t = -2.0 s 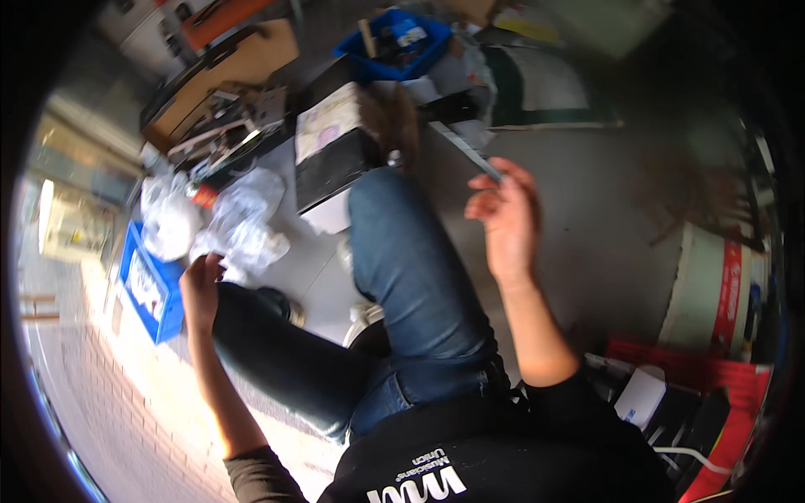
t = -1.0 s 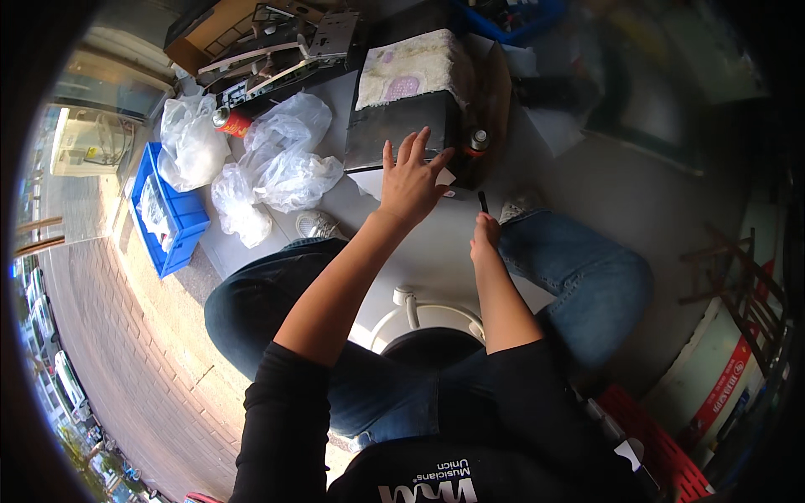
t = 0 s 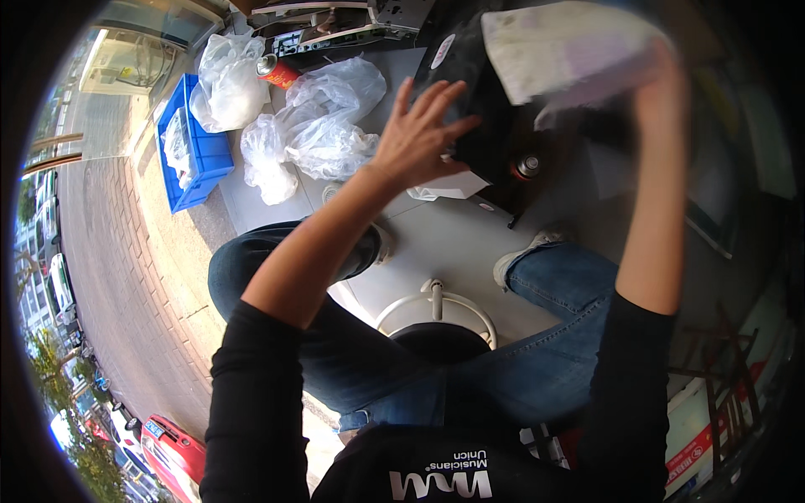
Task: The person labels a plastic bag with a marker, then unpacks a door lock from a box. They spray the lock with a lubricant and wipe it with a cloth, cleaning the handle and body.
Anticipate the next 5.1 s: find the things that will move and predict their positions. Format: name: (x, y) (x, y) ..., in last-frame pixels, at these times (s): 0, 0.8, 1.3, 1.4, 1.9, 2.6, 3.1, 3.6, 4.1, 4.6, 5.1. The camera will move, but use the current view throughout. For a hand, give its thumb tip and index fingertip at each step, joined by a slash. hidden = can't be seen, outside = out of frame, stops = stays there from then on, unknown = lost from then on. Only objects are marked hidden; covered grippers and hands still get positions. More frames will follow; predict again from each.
white and purple cloth: (572, 53) (579, 255) (528, 217) (534, 219) (587, 212) (515, 195) (483, 199) (506, 206) (472, 323) (452, 440) (444, 394)
black cardboard box with lid: (472, 107) (476, 108) (456, 101) (457, 101) (454, 104) (431, 109) (419, 101) (453, 183) stops
black and yellow lubricant spray can: (525, 167) (525, 167) (530, 167) (535, 164) (598, 179) (594, 184) stops
long translucent white plastic bag: (424, 194) (424, 194) (424, 194) (424, 194) (424, 194) (424, 194) (441, 137) (429, 178) (370, 379) outside (376, 394)
left hand: (463, 163)/(482, 118) (407, 113)/(408, 75) (353, 101)/(339, 67) (346, 103)/(333, 70) (331, 110)/(288, 74) (305, 102)/(282, 82) (313, 104)/(288, 85) (416, 186)/(409, 148) (412, 195)/(435, 221) (405, 334)/(394, 334) (374, 322)/(373, 339)
right hand: (656, 45)/(653, 38) (566, 204)/(586, 174) (516, 176)/(547, 153) (526, 171)/(554, 153) (592, 183)/(619, 175) (509, 165)/(517, 163) (462, 152)/(470, 153) (495, 135)/(492, 143) (499, 220)/(493, 221) (510, 339)/(515, 340) (455, 346)/(464, 347)

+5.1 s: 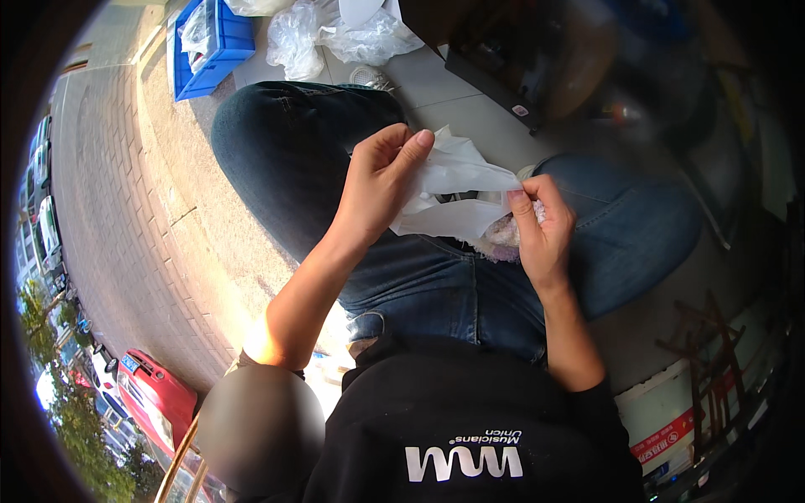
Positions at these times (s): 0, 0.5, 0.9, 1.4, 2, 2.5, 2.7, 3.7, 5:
white and purple cloth: (506, 236) (482, 232) (510, 209) (507, 204) (467, 224) (543, 182) (551, 167) (644, 278) (587, 197)
long translucent white plastic bag: (450, 186) (439, 167) (450, 175) (451, 166) (447, 150) (434, 132) (407, 125) (701, 237) (478, 152)
dark door lock plate with keyhole: hidden hidden hidden hidden hidden (457, 137) (420, 136) hidden (503, 152)
left hand: (432, 134)/(420, 167) (431, 204)/(434, 200) (407, 207)/(409, 194) (449, 169)/(451, 154) (438, 155)/(445, 139) (385, 151)/(406, 115) (293, 188)/(290, 145) (516, 151)/(538, 100) unknown
right hand: (513, 189)/(518, 198) (478, 188)/(484, 199) (435, 207)/(450, 213) (447, 195)/(455, 201) (460, 179)/(464, 179) (555, 137)/(569, 130) (578, 106)/(579, 89) (722, 163)/(697, 151) (634, 121)/(597, 97)

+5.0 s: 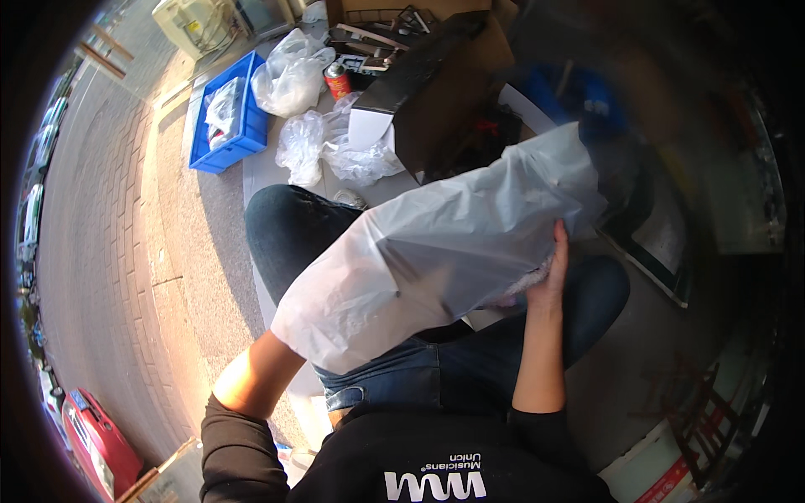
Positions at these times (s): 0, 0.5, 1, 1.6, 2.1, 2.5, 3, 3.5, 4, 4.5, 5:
white and purple cloth: (525, 284) (491, 302) (526, 289) hidden hidden hidden hidden hidden hidden (503, 307) (492, 313)
long translucent white plastic bag: (443, 249) (453, 247) (482, 242) (485, 263) (511, 277) (476, 270) (484, 239) (455, 262) (456, 266) (459, 261) (447, 265)
dark door lock plate with keyhole: (459, 258) (497, 246) hidden hidden hidden hidden hidden hidden hidden (465, 261) (445, 270)
right hand: (555, 220)/(530, 208) (564, 215)/(543, 208) (586, 206)/(568, 205) (592, 237)/(573, 227) (602, 232)/(586, 227) (588, 212)/(567, 209) (579, 185)/(567, 187) (547, 220)/(533, 221) (552, 226)/(542, 225) (561, 223)/(546, 213) (542, 233)/(528, 225)

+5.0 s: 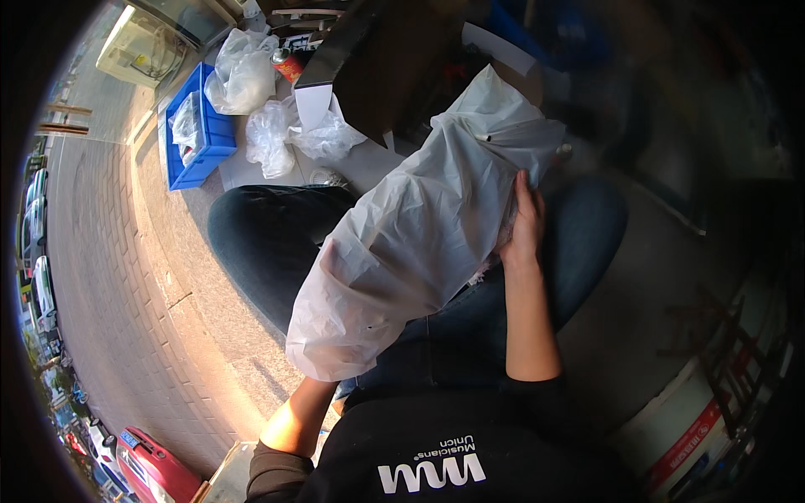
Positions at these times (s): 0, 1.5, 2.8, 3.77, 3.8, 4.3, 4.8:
white and purple cloth: (484, 269) hidden (451, 236) (426, 260) (423, 261) (405, 270) (401, 267)
long translucent white plastic bag: (421, 226) (321, 234) (393, 208) (356, 234) (355, 235) (358, 246) (382, 229)
dark door lock plate with keyhole: (421, 233) (335, 222) (209, 351) (401, 133) (400, 135) (277, 172) (270, 123)
left hand: (366, 306)/(356, 269) (274, 317)/(258, 288) (176, 385)/(184, 358) (371, 134)/(382, 119) (370, 141)/(383, 127) (264, 169)/(276, 160) (261, 139)/(266, 131)
right hand: (524, 172)/(510, 166) (386, 155)/(393, 154) (470, 162)/(462, 163) (427, 216)/(424, 223) (423, 218)/(421, 226) (399, 234)/(396, 240) (403, 236)/(402, 244)

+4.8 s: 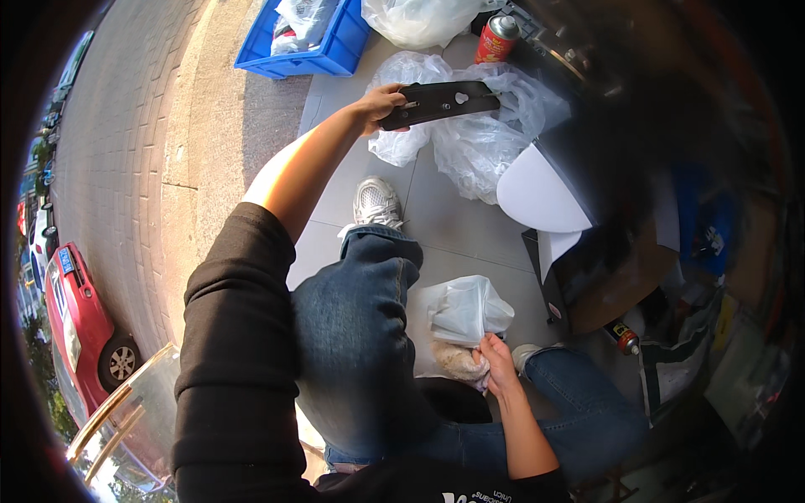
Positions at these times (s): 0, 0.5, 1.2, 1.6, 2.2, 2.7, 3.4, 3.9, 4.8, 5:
white and purple cloth: (460, 361) (439, 350) (419, 388) (418, 388) (407, 397) (397, 405) (377, 432) (428, 410) (461, 463) (456, 442)
long translucent white plastic bag: (465, 309) (448, 295) (447, 284) (506, 244) (436, 246) (366, 257) (370, 319) (340, 282) (334, 263) (259, 290)
dark door lock plate with keyhole: (438, 102) (459, 115) (449, 120) stops
dark door lock plate with lever handle: hidden hidden hidden hidden hidden hidden hidden hidden (308, 271) (278, 263)
left hand: (404, 101)/(415, 93) (404, 128)/(424, 121) (335, 114)/(351, 119) (263, 112)/(280, 96) (409, 100)/(391, 60) (298, 159)/(323, 159) (287, 245)/(307, 230) (234, 253)/(241, 229) (181, 251)/(198, 215) (163, 250)/(183, 207)
right hand: (482, 335)/(474, 339) (460, 326)/(456, 329) (491, 406)/(476, 406) (505, 426)/(489, 425) (486, 414)/(470, 415) (490, 430)/(466, 437) (462, 436)/(449, 423) (489, 374)/(492, 350) (520, 442)/(583, 419) (471, 378)/(502, 349)

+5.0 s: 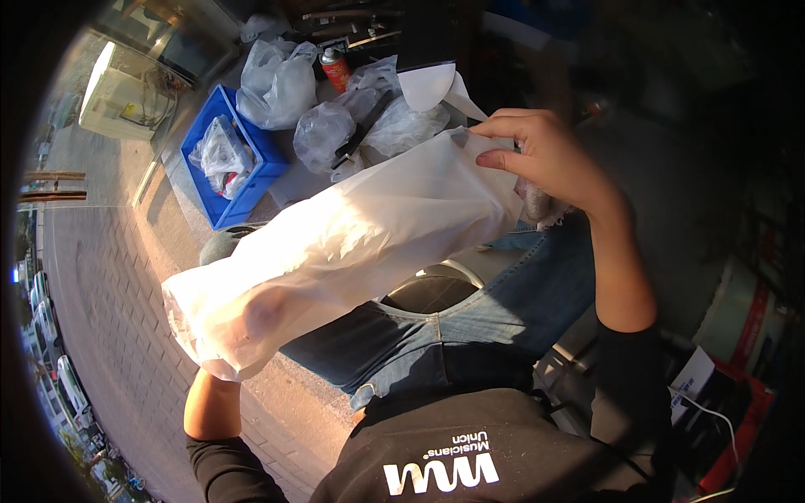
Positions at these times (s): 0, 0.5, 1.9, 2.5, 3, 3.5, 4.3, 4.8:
white and purple cloth: (541, 204) (561, 193) (584, 167) (594, 195) (522, 216) (402, 290) (400, 197) (374, 159)
long translucent white plastic bag: (346, 241) (348, 184) (565, 91) (575, 137) (436, 182) (266, 207) (211, 82) (203, 55)
dark door lock plate with lever handle: (352, 267) (360, 228) (343, 115) (347, 125) stops
left hand: (267, 319)/(261, 281) (257, 273)/(246, 230) (318, 124)/(323, 133) (328, 138)/(319, 141) (451, 240)/(456, 190) (355, 167)/(352, 144) (213, 51)/(215, 63) (381, 173)/(385, 152)
right hand: (487, 155)/(477, 127) (573, 120)/(571, 106) (659, 141)/(648, 136) (669, 144)/(658, 136) (552, 97)/(535, 91) (382, 230)/(374, 222) (398, 164)/(391, 172) (363, 113)/(359, 117)

